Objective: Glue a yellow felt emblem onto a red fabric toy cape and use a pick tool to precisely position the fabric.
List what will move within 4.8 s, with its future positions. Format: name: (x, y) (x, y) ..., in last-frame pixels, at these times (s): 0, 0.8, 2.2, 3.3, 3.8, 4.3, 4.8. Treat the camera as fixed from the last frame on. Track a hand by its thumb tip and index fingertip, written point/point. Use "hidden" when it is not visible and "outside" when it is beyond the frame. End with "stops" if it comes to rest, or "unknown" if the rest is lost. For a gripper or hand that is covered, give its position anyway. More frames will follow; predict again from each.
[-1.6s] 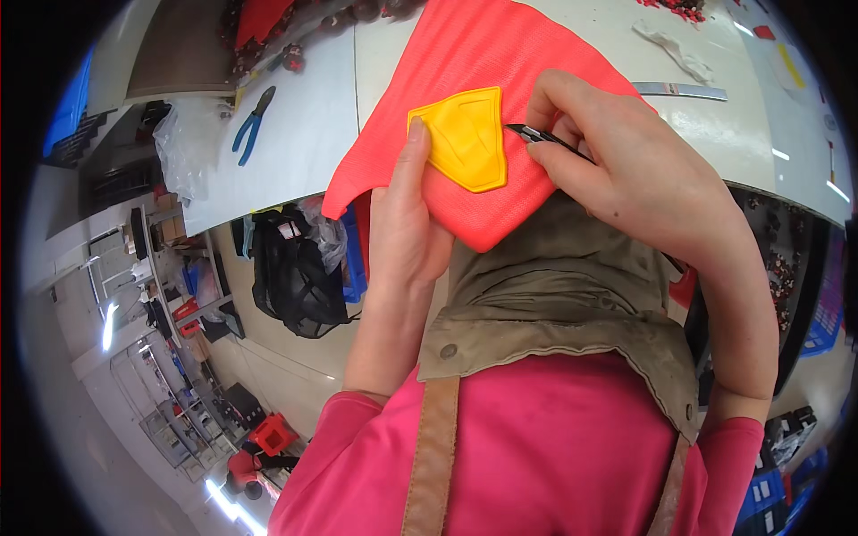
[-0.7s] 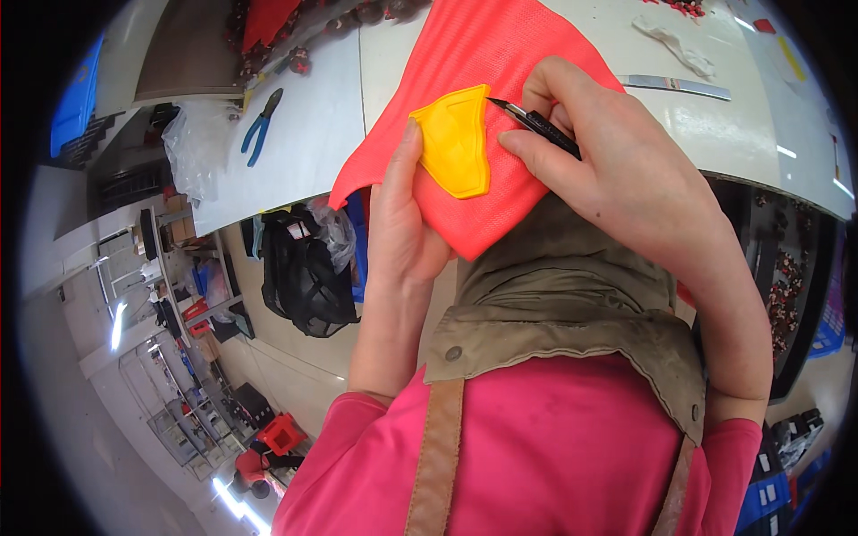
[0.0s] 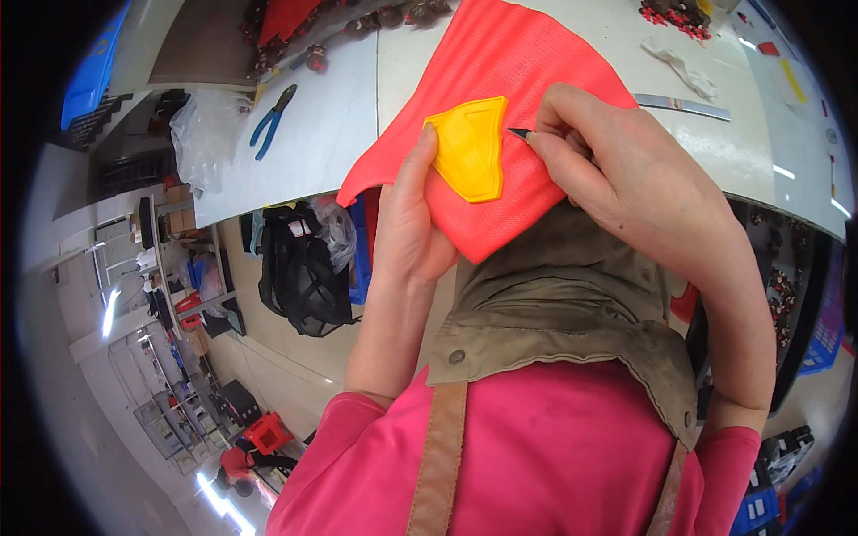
black craft knife: (543, 139) (545, 142) (576, 90) (555, 140) (559, 144) (561, 144) (582, 90)
right hand: (547, 138)/(568, 136) (545, 145)/(562, 133) (592, 87)/(590, 104) (553, 142)/(563, 126) (562, 148)/(553, 125) (565, 147)/(563, 124) (580, 103)/(590, 85)

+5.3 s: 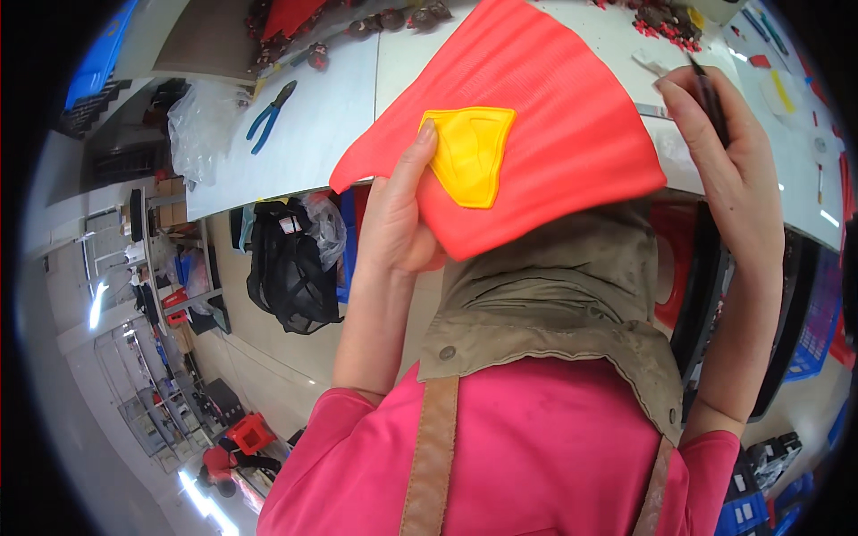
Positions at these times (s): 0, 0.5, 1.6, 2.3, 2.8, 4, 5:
red toy cape with yellow emblem: (509, 134) (507, 167) (466, 166) (511, 168) (626, 197) (601, 202) (599, 205)
black craft knife: (711, 105) (686, 194) (743, 154) (682, 73) (688, 65) stops
plain glue bottle with blue nozzle: (821, 145) (821, 145) (821, 145) (821, 145) hidden (747, 245) (745, 248)
left hand: (419, 126)/(443, 120) (430, 149)/(432, 129) (371, 134)/(376, 98) (438, 108)/(463, 76) (586, 122)/(586, 101) (588, 152)/(586, 143) (592, 153)/(588, 142)
right hand: (670, 103)/(666, 93) (625, 199)/(649, 182) (734, 145)/(719, 142) (752, 118)/(765, 103) (819, 138)/(829, 163) (724, 286)/(757, 229) (717, 289)/(752, 229)

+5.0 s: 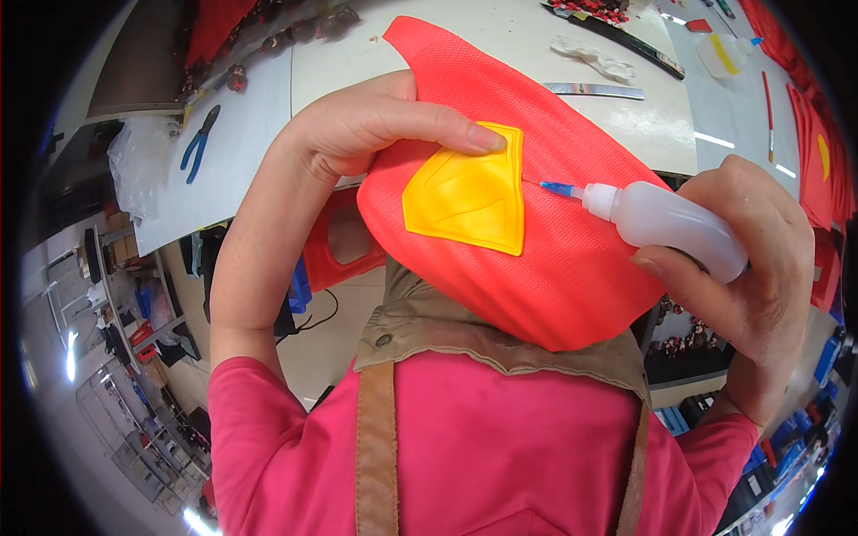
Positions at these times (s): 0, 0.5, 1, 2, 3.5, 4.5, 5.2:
red toy cape with yellow emblem: (512, 194) (509, 184) (445, 181) (471, 164) (460, 168) (455, 126) (458, 130)
plain glue bottle with blue nozzle: (670, 225) (678, 210) (789, 153) (771, 129) stops
crumpled white tissue: (594, 59) (594, 59) (594, 59) (551, 17) (599, 84) (497, 63) (464, 97)
left hand: (495, 144)/(498, 130) (489, 132)/(496, 116) (363, 138)/(383, 91) (395, 121)/(406, 111) (387, 138)/(402, 128) (390, 100)/(338, 52) (429, 157)/(445, 120)
right hand: (648, 266)/(681, 202) (655, 255)/(688, 195) (777, 147)/(778, 138) (582, 48)/(571, 23) (600, 79)/(589, 55) (529, 72)/(527, 55) (483, 95)/(495, 87)

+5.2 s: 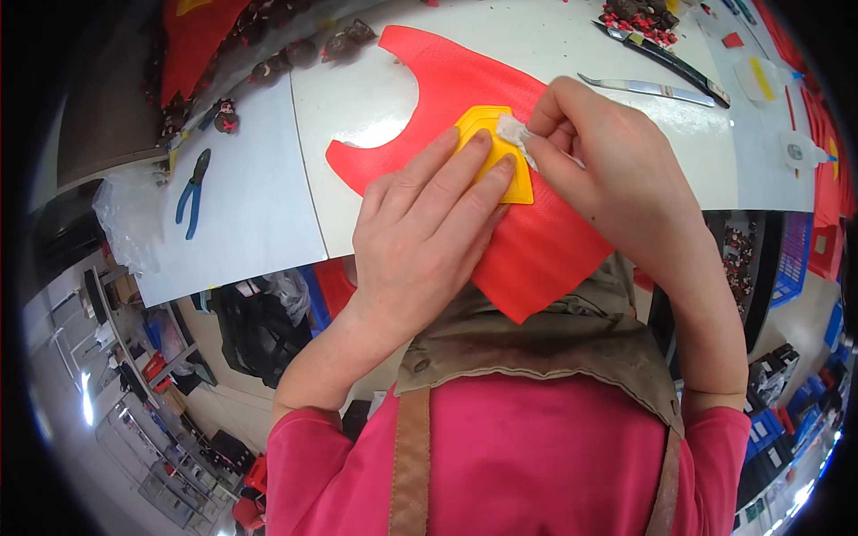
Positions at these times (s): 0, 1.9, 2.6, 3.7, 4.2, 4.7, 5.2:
crumpled white tissue: (516, 135) (526, 119) (526, 120) hidden hidden hidden hidden
flat metal pick tool: (649, 88) (649, 88) (649, 88) (609, 84) (661, 22) (565, 59) (528, 49)
left hand: (480, 206)/(501, 168) (488, 197)/(502, 161) (487, 197)/(497, 161) (489, 196)/(499, 157) (477, 153)/(467, 114) (484, 130)/(481, 94) (497, 79)/(465, 3)
right hand: (543, 136)/(555, 126) (543, 136)/(549, 120) (539, 126)/(549, 120) (659, 88)/(648, 69) (642, 46)/(630, 21) (564, 31)/(567, 24) (510, 38)/(536, 41)

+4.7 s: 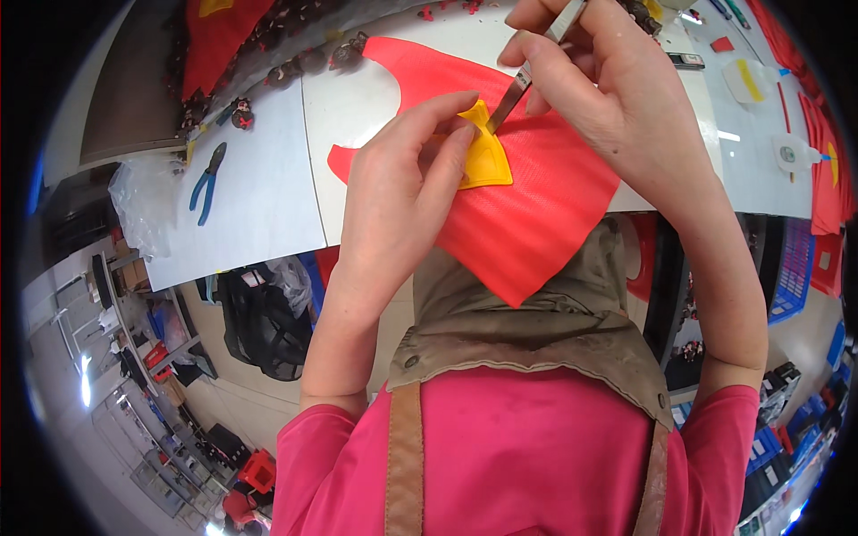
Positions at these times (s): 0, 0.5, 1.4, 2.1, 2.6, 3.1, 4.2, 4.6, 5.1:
glue bottle with yellow band: (748, 80) (748, 80) (748, 80) (748, 80) (748, 80) (758, 101) (602, 167) stops
flat metal pick tool: (534, 67) (499, 61) (527, 92) (491, 91) (480, 95) (480, 92) (473, 91) (469, 91) (464, 91)
left hand: (469, 133)/(469, 101) (465, 87)/(443, 22) (522, 36)/(528, 35) (378, 25)/(454, 52) (451, 24)/(447, 52) (406, 22)/(428, 55) (424, 19)/(430, 81) unknown
right hand: (529, 42)/(537, 35) (480, 51)/(508, 52) (501, 125)/(508, 87) (751, 83)/(782, 89) (748, 77)/(766, 78) (769, 112)/(779, 98) (601, 192)/(612, 145) stops

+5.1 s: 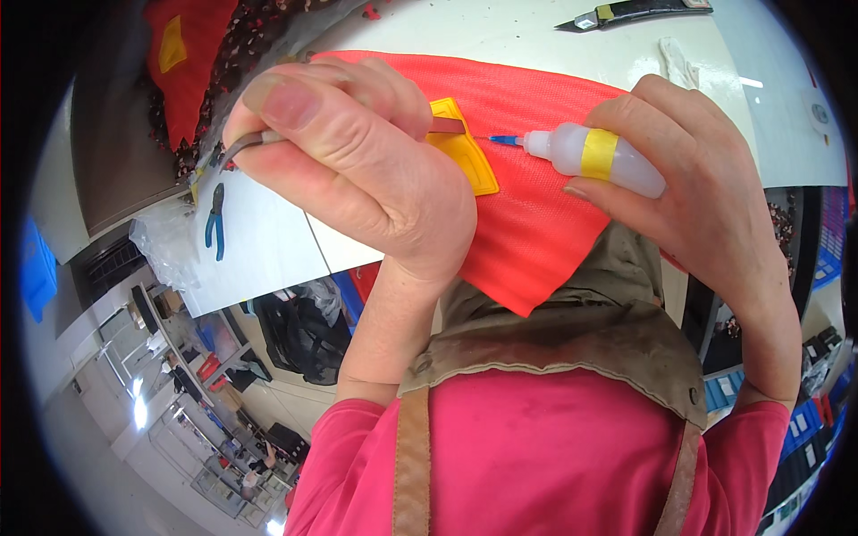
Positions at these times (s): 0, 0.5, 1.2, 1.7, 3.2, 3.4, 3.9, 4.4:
glue bottle with yellow band: (599, 154) (601, 155) (596, 149) (624, 137) (526, 247) (512, 260) stops
right hand: (602, 182)/(607, 126) (606, 180)/(611, 127) (599, 178)/(609, 124) (607, 173)/(617, 113) (534, 290)/(531, 214) (523, 295)/(529, 232) (513, 292)/(535, 239) (515, 293)/(535, 239)

